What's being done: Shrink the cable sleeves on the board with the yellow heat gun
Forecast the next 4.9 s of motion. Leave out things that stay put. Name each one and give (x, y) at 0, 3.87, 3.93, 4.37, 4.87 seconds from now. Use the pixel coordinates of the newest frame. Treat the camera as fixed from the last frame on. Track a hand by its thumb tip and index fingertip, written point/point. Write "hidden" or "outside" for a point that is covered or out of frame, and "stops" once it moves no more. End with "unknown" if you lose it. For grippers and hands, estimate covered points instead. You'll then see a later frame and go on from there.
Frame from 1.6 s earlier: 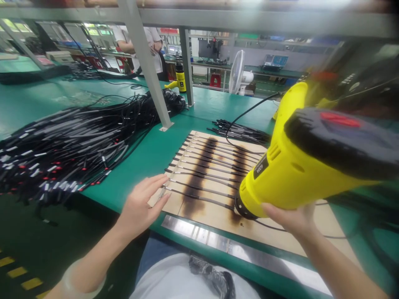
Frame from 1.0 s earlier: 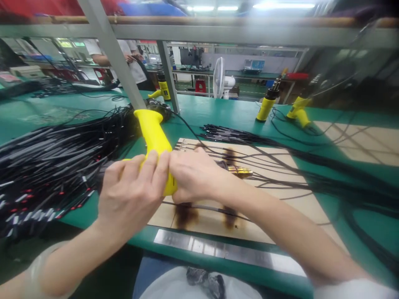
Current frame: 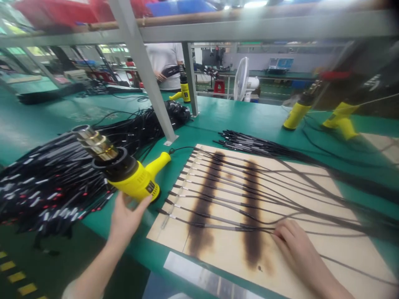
bundle of black cables with grey sleeves: (228, 191) (228, 172) (229, 173) (230, 171) (229, 167)
left hand: (149, 201)/(135, 187) (208, 159)/(207, 160) (208, 158)/(208, 158) (207, 151)/(210, 149) (207, 150)/(210, 150)

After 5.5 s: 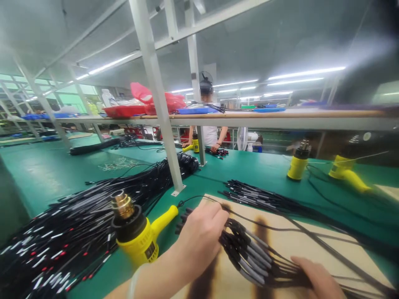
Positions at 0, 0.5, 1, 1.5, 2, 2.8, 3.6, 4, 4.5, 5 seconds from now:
bundle of black cables with grey sleeves: (254, 256) outside outside outside outside outside outside outside outside outside
left hand: (219, 221)/(222, 230) (197, 296)/(207, 298) outside outside outside outside outside outside outside outside

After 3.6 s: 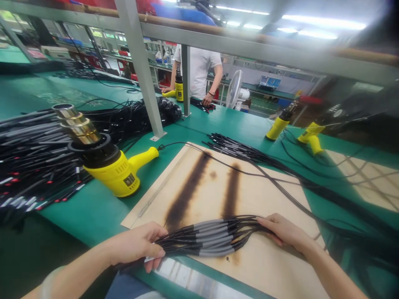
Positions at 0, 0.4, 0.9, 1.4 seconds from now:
left hand: (166, 257)/(164, 257) (168, 253)/(165, 258) (165, 255)/(162, 262) (171, 237)/(166, 241)
right hand: (256, 217)/(276, 240) (257, 224)/(272, 246) (256, 227)/(273, 249) (256, 224)/(269, 241)

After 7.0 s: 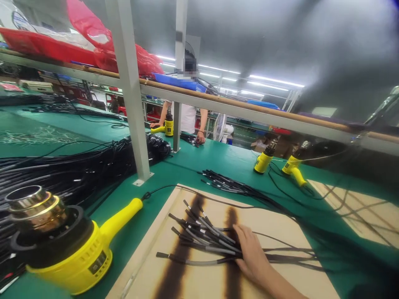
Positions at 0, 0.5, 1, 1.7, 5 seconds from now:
bundle of black cables with grey sleeves: (218, 241) (212, 245) (220, 256) stops
black cable with grey sleeve: (203, 262) (203, 262) (206, 266) (207, 273) outside
right hand: (243, 257)/(233, 226) (236, 262)/(226, 248) (259, 287)/(260, 280) outside unknown

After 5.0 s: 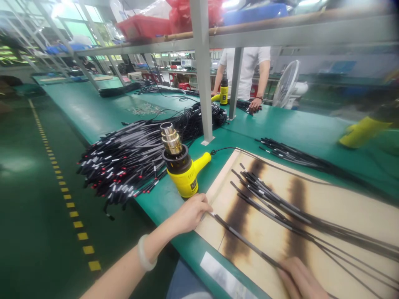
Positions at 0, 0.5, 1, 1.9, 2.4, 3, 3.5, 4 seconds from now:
black cable with grey sleeve: (251, 245) (254, 248) (258, 251) stops
black cable with grey sleeve: hidden hidden hidden (273, 224) (258, 211) (257, 229) stops
left hand: (205, 209)/(214, 214) (204, 210)/(215, 216) (204, 208)/(215, 214) (262, 191)/(265, 192) (233, 186)/(242, 185) (220, 196)/(219, 203) (212, 201)/(215, 207) (210, 200)/(217, 206)

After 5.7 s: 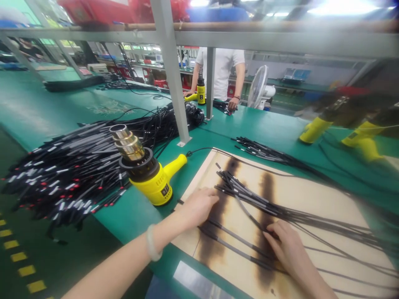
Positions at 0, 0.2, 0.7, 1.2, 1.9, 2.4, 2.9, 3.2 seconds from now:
black cable with grey sleeve: (247, 213) (248, 215) (242, 218) (238, 222) (230, 222) (234, 226) (238, 227) (238, 227)
left hand: (213, 204)/(217, 206) (230, 206)/(239, 205) (219, 195)/(219, 198) (194, 203)/(200, 206) (187, 200)/(200, 203) (188, 201)/(196, 206) (185, 199)/(198, 199) (211, 196)/(214, 199)
right hand: (267, 234)/(268, 232) (261, 233)/(259, 226) (269, 240)/(263, 233) (268, 242)/(262, 235) (253, 237)/(248, 233) (267, 247)/(262, 244) (282, 236)/(280, 226) (274, 228)/(277, 223)

